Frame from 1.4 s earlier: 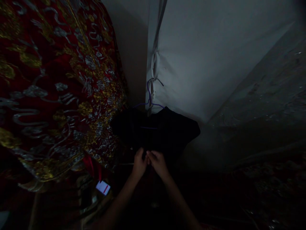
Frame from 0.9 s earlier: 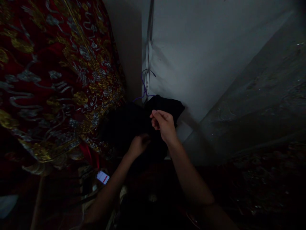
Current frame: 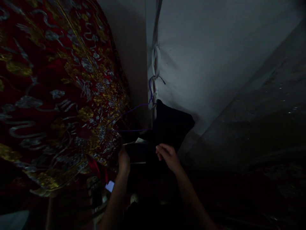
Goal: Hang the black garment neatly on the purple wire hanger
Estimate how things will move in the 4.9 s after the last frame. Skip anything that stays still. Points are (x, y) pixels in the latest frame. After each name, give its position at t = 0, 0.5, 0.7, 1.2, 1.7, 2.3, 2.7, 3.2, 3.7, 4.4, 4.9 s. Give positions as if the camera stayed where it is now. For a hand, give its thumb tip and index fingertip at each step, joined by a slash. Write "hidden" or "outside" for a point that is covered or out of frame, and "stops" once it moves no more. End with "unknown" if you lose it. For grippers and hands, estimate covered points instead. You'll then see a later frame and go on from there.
black garment: (160, 141) (158, 169) (164, 171) (144, 172) (156, 161) (155, 157) (161, 151) (172, 156) (170, 149) (128, 176) (162, 147)
purple wire hanger: (148, 107) (148, 107) (148, 107) (148, 107) (148, 107) (161, 117) (163, 113) (155, 109) (154, 108) (143, 135) (177, 102)
left hand: (125, 144)/(128, 147) (152, 148)/(154, 146) (157, 168)/(159, 168) (124, 169)/(119, 174) (127, 138)/(125, 143) (138, 124)/(140, 119) (137, 124)/(142, 121) (138, 116)/(138, 112) (128, 120)/(129, 121) (161, 137)/(163, 138) unknown
right hand: (156, 145)/(157, 154) (160, 152)/(156, 153) (162, 146)/(160, 147) (152, 132)/(149, 133) (179, 130)/(178, 133) (178, 137)/(173, 132) (206, 120)/(217, 105) (190, 115)/(186, 118) (216, 113)/(193, 117) (175, 136)/(175, 124) (220, 122)/(215, 122)

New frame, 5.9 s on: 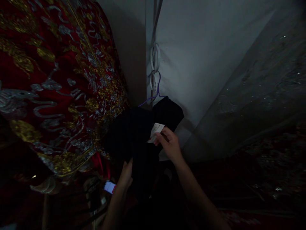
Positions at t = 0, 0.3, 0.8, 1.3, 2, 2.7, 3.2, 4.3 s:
black garment: (141, 137) (140, 137) (146, 133) (158, 135) (151, 135) (152, 137) (152, 136) (156, 130)
left hand: (135, 155)/(133, 151) (133, 153)/(132, 150) (146, 164)/(138, 157) (157, 161)/(157, 162) (154, 162)/(155, 159) (153, 161)/(155, 164) (153, 160)/(154, 164) (121, 125)/(124, 128)
right hand: (155, 134)/(155, 136) (147, 144)/(145, 147) (157, 158)/(160, 142) (160, 157)/(159, 154) (157, 156)/(158, 159) (155, 158)/(156, 162) (157, 149)/(157, 158) (157, 134)/(157, 142)

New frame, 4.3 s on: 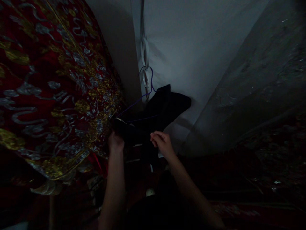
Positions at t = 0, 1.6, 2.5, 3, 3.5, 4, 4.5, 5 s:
black garment: (151, 128) (144, 145) (163, 137) (161, 134) (165, 126) (139, 157) (149, 132) (149, 131)
purple wire hanger: (148, 99) (148, 99) (156, 100) (152, 95) (164, 82) (143, 130) (147, 87) (147, 96)
left hand: (116, 124)/(119, 127) (127, 123)/(124, 127) (131, 107)/(136, 106) (137, 102)/(140, 100) (131, 99)/(131, 95) (148, 131)/(148, 136) (148, 76)/(148, 86) (137, 120)/(137, 116)
right hand: (152, 132)/(152, 141) (168, 121)/(170, 125) (205, 117)/(207, 109) unknown

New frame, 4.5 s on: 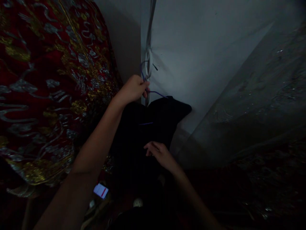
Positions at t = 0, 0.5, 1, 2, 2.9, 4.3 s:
black garment: (143, 141) (144, 139) (149, 137) (143, 138) (145, 149) (144, 159)
purple wire hanger: (147, 95) (146, 103) stops
left hand: (149, 85)/(148, 94) (133, 126)/(133, 122) (147, 153)/(147, 155) (146, 158)/(149, 157) (141, 126)/(144, 122) (135, 150)/(137, 150)
right hand: (147, 143)/(144, 150) (148, 144)/(146, 153) (147, 150)/(147, 159) (146, 154)/(147, 160) (144, 125)/(144, 131) (142, 160)/(144, 152)

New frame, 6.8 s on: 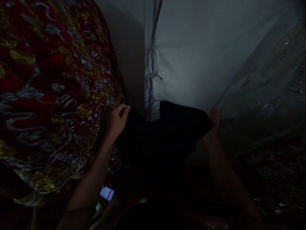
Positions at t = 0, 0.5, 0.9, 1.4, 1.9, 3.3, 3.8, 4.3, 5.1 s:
black garment: (158, 141) (150, 149) (143, 153) (142, 142) (141, 144) (140, 141) (153, 138) (149, 137) (151, 140)
purple wire hanger: (152, 103) (146, 125) (163, 116) (156, 101) stops
left hand: (129, 106)/(130, 110) (153, 120)/(153, 125) (141, 122)/(146, 114) (124, 146)/(122, 143) (133, 154)/(139, 155) (124, 151)/(123, 149) (148, 158)/(146, 154) (150, 160)/(150, 159) (151, 162)/(151, 161)

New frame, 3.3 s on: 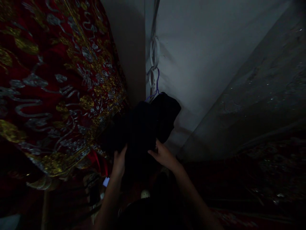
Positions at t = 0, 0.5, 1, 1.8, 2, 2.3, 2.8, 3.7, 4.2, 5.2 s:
black garment: (141, 134) (154, 131) (150, 131) (152, 133) (150, 132) (155, 134) (153, 127) (157, 165) (151, 149) (170, 139)
purple wire hanger: (156, 93) (156, 93) (156, 93) (156, 93) (156, 93) (156, 93) (156, 93) (156, 93) (156, 93) (158, 100)
left hand: (126, 143)/(124, 142) (149, 151)/(147, 147) (151, 152)/(151, 151) (151, 155)/(152, 154) (154, 152)/(154, 155) (152, 136)/(152, 129) (119, 107)/(119, 107) (154, 150)/(155, 143) (127, 145)/(127, 150) (128, 105)/(131, 106)
right hand: (150, 151)/(149, 137) (150, 152)/(147, 145) (154, 149)/(155, 152) (151, 153)/(152, 159) (160, 131)/(160, 137) (158, 116)/(157, 124) (157, 131)/(157, 137) (159, 147)/(156, 151) (165, 116)/(167, 122) unknown

